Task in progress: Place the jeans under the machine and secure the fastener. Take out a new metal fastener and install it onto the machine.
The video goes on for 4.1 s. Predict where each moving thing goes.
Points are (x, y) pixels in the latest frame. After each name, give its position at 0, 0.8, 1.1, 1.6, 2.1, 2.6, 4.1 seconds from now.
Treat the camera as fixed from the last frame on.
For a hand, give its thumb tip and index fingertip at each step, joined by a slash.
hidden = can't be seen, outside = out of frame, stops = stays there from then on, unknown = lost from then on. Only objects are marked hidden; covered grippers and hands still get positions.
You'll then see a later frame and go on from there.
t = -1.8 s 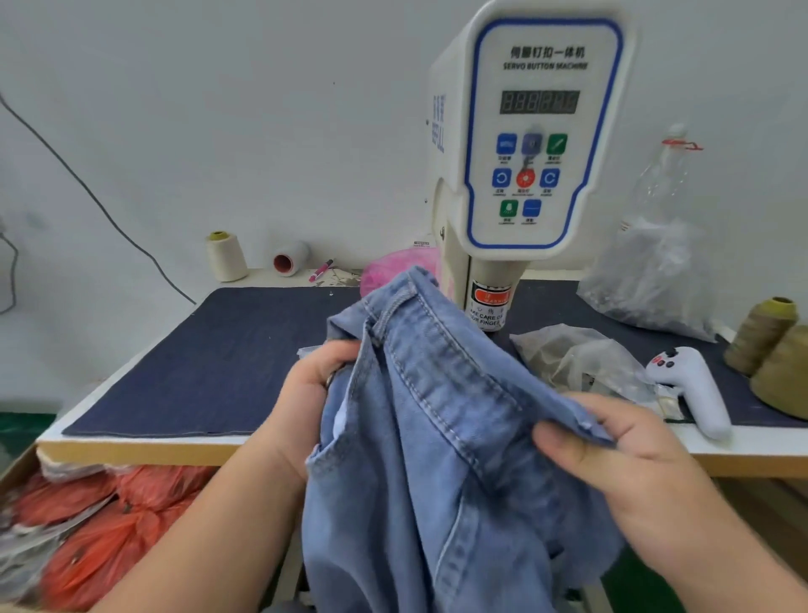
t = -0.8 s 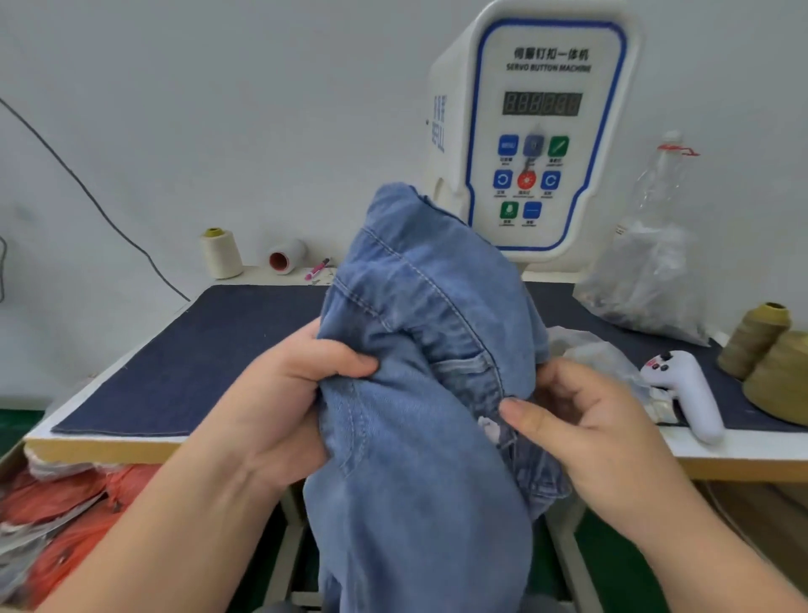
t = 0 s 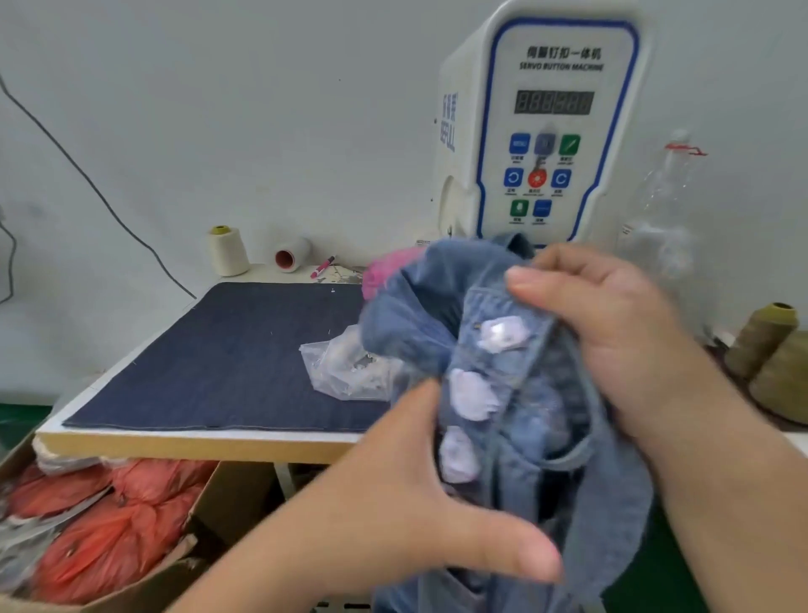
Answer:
light blue jeans: (518, 417) (420, 434) (423, 438) (416, 427) (399, 423) (265, 351) (293, 368)
left hand: (549, 531)/(533, 376) (368, 342)/(395, 329) (377, 347)/(398, 331) (419, 299)/(396, 296) (405, 413)/(373, 359) (290, 319)/(279, 276) (364, 352)/(369, 362)
right hand: (497, 286)/(519, 304) (547, 444)/(523, 417) (538, 440)/(505, 413) (507, 426)/(567, 357) (419, 413)/(492, 339) (225, 376)/(272, 278) (586, 387)/(581, 402)

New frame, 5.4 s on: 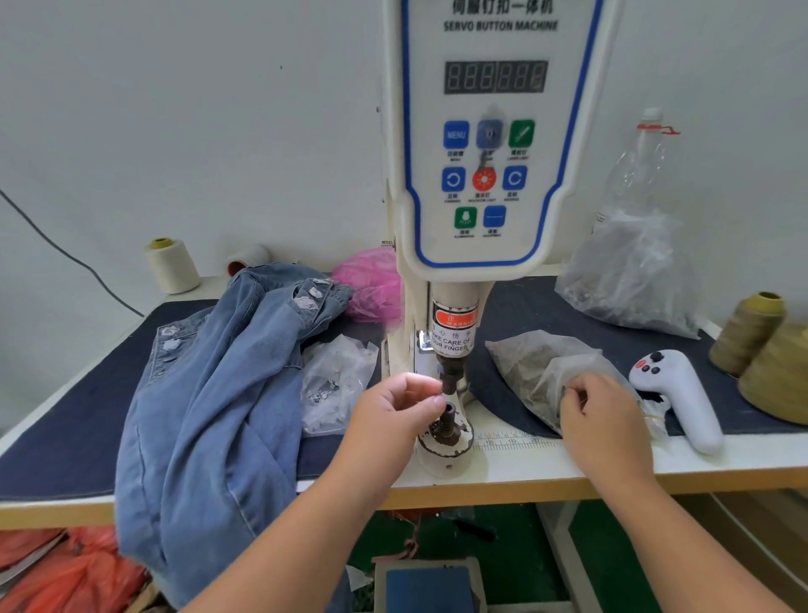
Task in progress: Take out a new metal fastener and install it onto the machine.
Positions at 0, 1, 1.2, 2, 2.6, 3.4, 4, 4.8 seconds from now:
small metal fastener cap: hidden hidden (535, 399) (459, 411) (440, 394) (448, 397) stops
left hand: (442, 400)/(452, 394) (393, 382)/(396, 372) (381, 396)/(387, 392) (452, 420)/(464, 419) (442, 392)/(454, 402) (451, 411)/(456, 406) (437, 413)/(449, 399) (429, 426)/(457, 393)
right hand: (577, 390)/(570, 407) (576, 380)/(569, 398) (542, 397)/(531, 405) (457, 412)/(446, 436) (457, 420)/(448, 439) (472, 472)/(461, 480) (476, 482)/(466, 493) (471, 484)/(461, 496)

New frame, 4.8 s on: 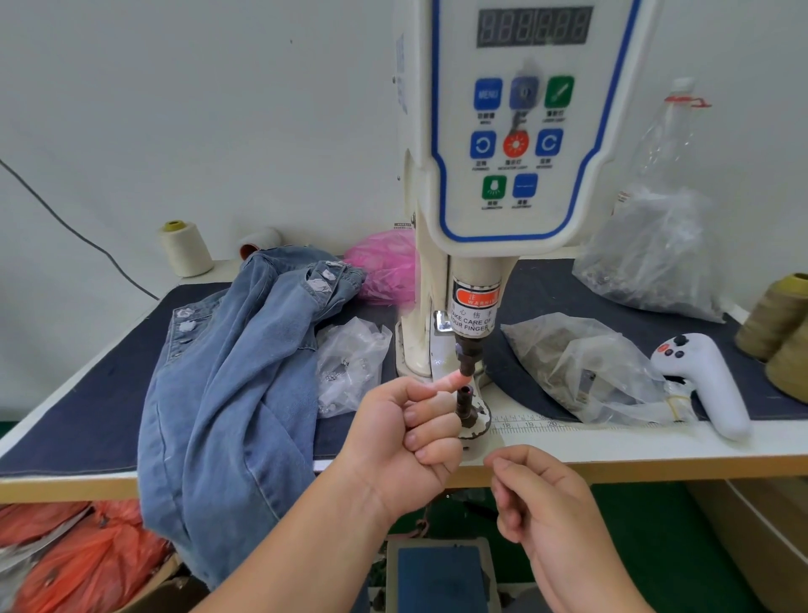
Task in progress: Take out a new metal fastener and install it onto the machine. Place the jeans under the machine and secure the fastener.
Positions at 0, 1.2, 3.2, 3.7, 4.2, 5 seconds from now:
light blue jeans: (236, 402) (259, 388) (391, 515) (457, 536) (512, 573) (431, 531)
left hand: (447, 408)/(474, 375) (304, 336)/(229, 318) unknown
right hand: (488, 466)/(479, 477) (486, 472)/(479, 482) (433, 517)/(441, 394) (481, 450)/(477, 406) (574, 490)/(494, 418) (469, 567)/(436, 485)

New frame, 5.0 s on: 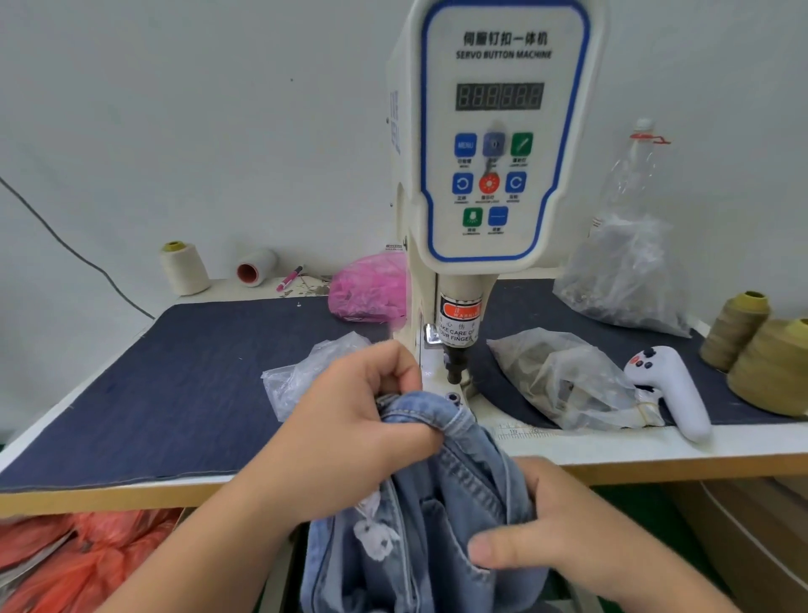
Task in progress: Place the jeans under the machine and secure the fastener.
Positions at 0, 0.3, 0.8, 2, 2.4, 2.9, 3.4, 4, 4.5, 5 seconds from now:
light blue jeans: (423, 512) (474, 527) (478, 501) (463, 475) (471, 477) (464, 478) (462, 488) stops
left hand: (439, 438)/(409, 418) (453, 519)/(477, 488) (448, 478)/(470, 467) (443, 375)/(450, 396) (432, 375)/(424, 389) (444, 394)/(425, 389) stops
right hand: (457, 549)/(427, 480) (514, 507)/(485, 459) (493, 456)/(473, 437) (498, 414)/(488, 407) (498, 409)/(488, 405) (493, 400)/(480, 393) (482, 397)/(480, 391) (486, 402)/(485, 396) (484, 400)/(484, 394) (483, 399)/(481, 391)

